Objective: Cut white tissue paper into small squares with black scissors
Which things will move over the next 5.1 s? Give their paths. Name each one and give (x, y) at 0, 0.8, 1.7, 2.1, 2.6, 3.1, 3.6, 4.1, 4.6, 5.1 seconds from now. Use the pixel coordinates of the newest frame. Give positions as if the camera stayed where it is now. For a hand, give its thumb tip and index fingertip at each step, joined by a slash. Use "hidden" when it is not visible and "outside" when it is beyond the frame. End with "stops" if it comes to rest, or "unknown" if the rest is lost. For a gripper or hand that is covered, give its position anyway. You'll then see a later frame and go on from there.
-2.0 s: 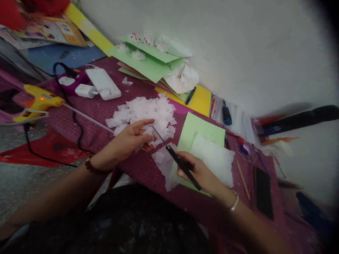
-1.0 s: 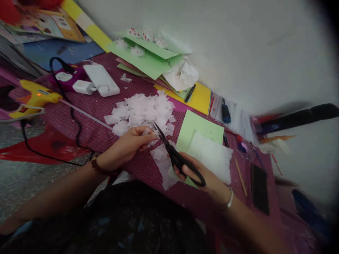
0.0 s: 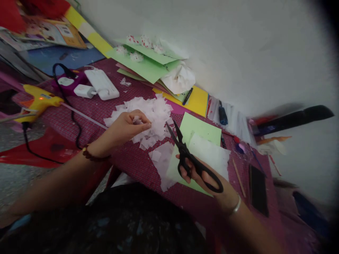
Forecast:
black scissors: (186, 153) (170, 145) (172, 138) (180, 139) (179, 141) (175, 154) (176, 151) (178, 149) (182, 151) (177, 153)
small white tissue piece: (138, 121) (144, 120) (131, 124) (130, 119) (133, 127) (137, 128) (141, 127) (142, 120) (145, 113) (150, 121)
left hand: (153, 126)/(150, 128) (154, 122)/(146, 124) (139, 130)/(140, 115) (140, 120)/(139, 121) (139, 137)/(141, 126) (143, 133)/(138, 134) (149, 133)/(143, 132) (148, 122)/(151, 121) (151, 112)/(150, 113) (157, 130)/(151, 123)
right hand: (203, 174)/(180, 163) (176, 157)/(169, 154) (177, 151)/(176, 132) (179, 152)/(179, 135) (189, 145)/(177, 150) (184, 170)/(174, 164) (178, 167)/(170, 149) (184, 161)/(175, 161) (189, 165)/(180, 162) (178, 171)/(172, 150)

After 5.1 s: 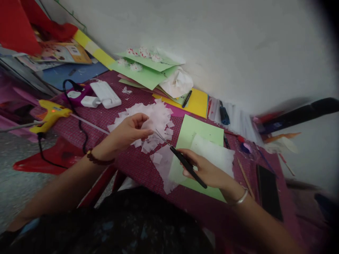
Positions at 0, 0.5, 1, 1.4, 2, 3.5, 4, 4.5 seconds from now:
black scissors: (178, 155) (180, 157) (178, 154) (174, 149) (176, 145) (197, 179) (194, 179) (223, 162)
small white tissue piece: (149, 125) (155, 138) (152, 135) (148, 131) (141, 111) hidden hidden hidden
left hand: (156, 133)/(150, 127) (161, 148)/(165, 128) (156, 138)/(150, 140) (152, 134)/(147, 137) (143, 114)/(138, 114) (160, 154)/(161, 157) (162, 129)/(165, 120) unknown
right hand: (179, 173)/(173, 152) (189, 173)/(177, 165) (180, 167)/(174, 158) (173, 161)/(168, 150) (176, 156)/(172, 152) (206, 189)/(196, 173) (205, 190)/(194, 174) (229, 177)/(222, 158)

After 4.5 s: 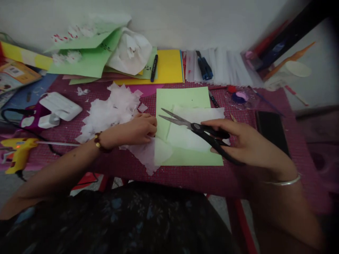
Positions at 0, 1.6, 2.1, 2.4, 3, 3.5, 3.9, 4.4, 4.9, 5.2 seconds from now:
black scissors: (201, 131) (191, 138) (194, 162) stops
thin white tissue sheet: hidden hidden (156, 159) (163, 160) (161, 152) (165, 138) (173, 132) (171, 126) (169, 125) (168, 127)
stack of white tissues: (196, 127) (196, 127) (196, 127) (196, 127) (187, 103) (185, 98) stops
right hand: (210, 144)/(199, 126) (210, 147)/(196, 130) (212, 172)/(200, 157) (203, 121)/(201, 106) (199, 92)/(198, 92) (177, 119)/(169, 120) (180, 123)/(182, 123) (183, 121)/(185, 125) (185, 122)/(183, 120) (190, 124)/(187, 125)

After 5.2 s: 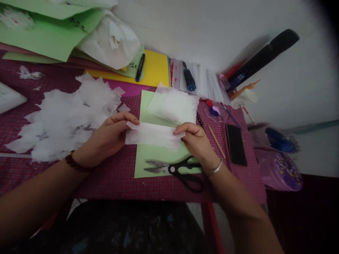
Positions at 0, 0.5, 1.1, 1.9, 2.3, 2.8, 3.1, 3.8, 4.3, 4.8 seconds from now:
black scissors: (177, 170) (177, 170) (177, 170) (177, 170) (177, 170) (177, 170) (177, 170) (179, 169) (186, 157) (144, 144)
thin white tissue sheet: (155, 135) (157, 135) (157, 137) (157, 134) (152, 133) (153, 123) (145, 130) (112, 111) (67, 87) (84, 94)
left hand: (136, 124)/(134, 123) (137, 127)/(135, 128) (139, 130)/(134, 126) (144, 127)/(138, 126) (138, 117)/(138, 122) (152, 137)/(157, 131) (155, 132)/(152, 132) (126, 109)/(119, 107) (90, 86)/(78, 81) (92, 92)/(86, 91)
right hand: (177, 133)/(174, 133) (181, 132)/(180, 134) (179, 133)/(180, 133) (173, 131)/(174, 120) (169, 137)/(174, 138) (166, 134)/(170, 133) (158, 140)/(162, 137) (196, 180)/(184, 164) (192, 184)/(181, 152) (163, 168)/(142, 153)

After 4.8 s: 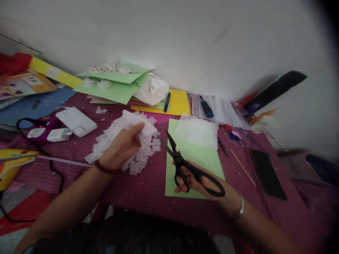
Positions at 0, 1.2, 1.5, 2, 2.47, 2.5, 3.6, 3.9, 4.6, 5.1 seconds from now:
black scissors: (182, 162) (182, 165) (180, 164) (177, 167) (179, 165) (180, 166) (180, 165) (180, 167) (183, 160) (203, 163)
thin white tissue sheet: (140, 125) (153, 140) (152, 137) (148, 140) (152, 141) (153, 141) (161, 146) (161, 148) (164, 155) (159, 152)
left hand: (145, 124)/(142, 123) (164, 147)/(161, 146) (161, 142)/(160, 141) (150, 129)/(148, 131) (151, 133)/(146, 134) (151, 133)/(147, 134) (168, 151)/(167, 144) (168, 145)/(167, 143) (177, 158)/(175, 156) (166, 148)/(166, 143)
right hand: (202, 183)/(179, 170) (203, 177)/(179, 175) (198, 178)/(182, 178) (186, 185)/(174, 169) (195, 184)/(175, 175) (196, 183)/(175, 175) (195, 175)/(176, 174) (191, 176)/(176, 174) (198, 169)/(179, 172) (204, 176)/(201, 157)

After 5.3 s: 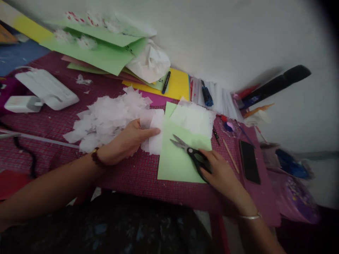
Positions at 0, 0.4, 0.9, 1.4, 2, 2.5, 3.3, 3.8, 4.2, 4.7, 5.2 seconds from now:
black scissors: (194, 154) (194, 155) (194, 155) (194, 155) (194, 155) (194, 155) (187, 152) (174, 144) (173, 144) (175, 148) (177, 149)
thin white tissue sheet: (154, 131) (156, 137) (160, 124) (156, 129) (165, 140) (154, 119) (148, 109) (153, 117) (149, 115) (146, 111) (149, 112)
white tissue offcut: hidden hidden (177, 130) (188, 112) (193, 115) stops
left hand: (165, 132)/(164, 128) (166, 131)/(166, 131) (155, 117)/(161, 129) (157, 121)/(159, 130) (169, 143)/(169, 139) (159, 121)/(155, 121) (153, 118)/(148, 104) (158, 128)/(156, 111) (155, 120)/(153, 112) (158, 123)/(154, 110) (160, 127)/(155, 110)
right hand: (201, 166)/(198, 151) (165, 161)/(158, 156) (188, 124)/(188, 126) (198, 102)/(200, 107) (165, 121)/(168, 124) (202, 168)/(198, 155) (207, 182)/(181, 147) (183, 168)/(169, 141) (175, 164)/(167, 144) (178, 171)/(169, 146) (186, 169)/(171, 151)

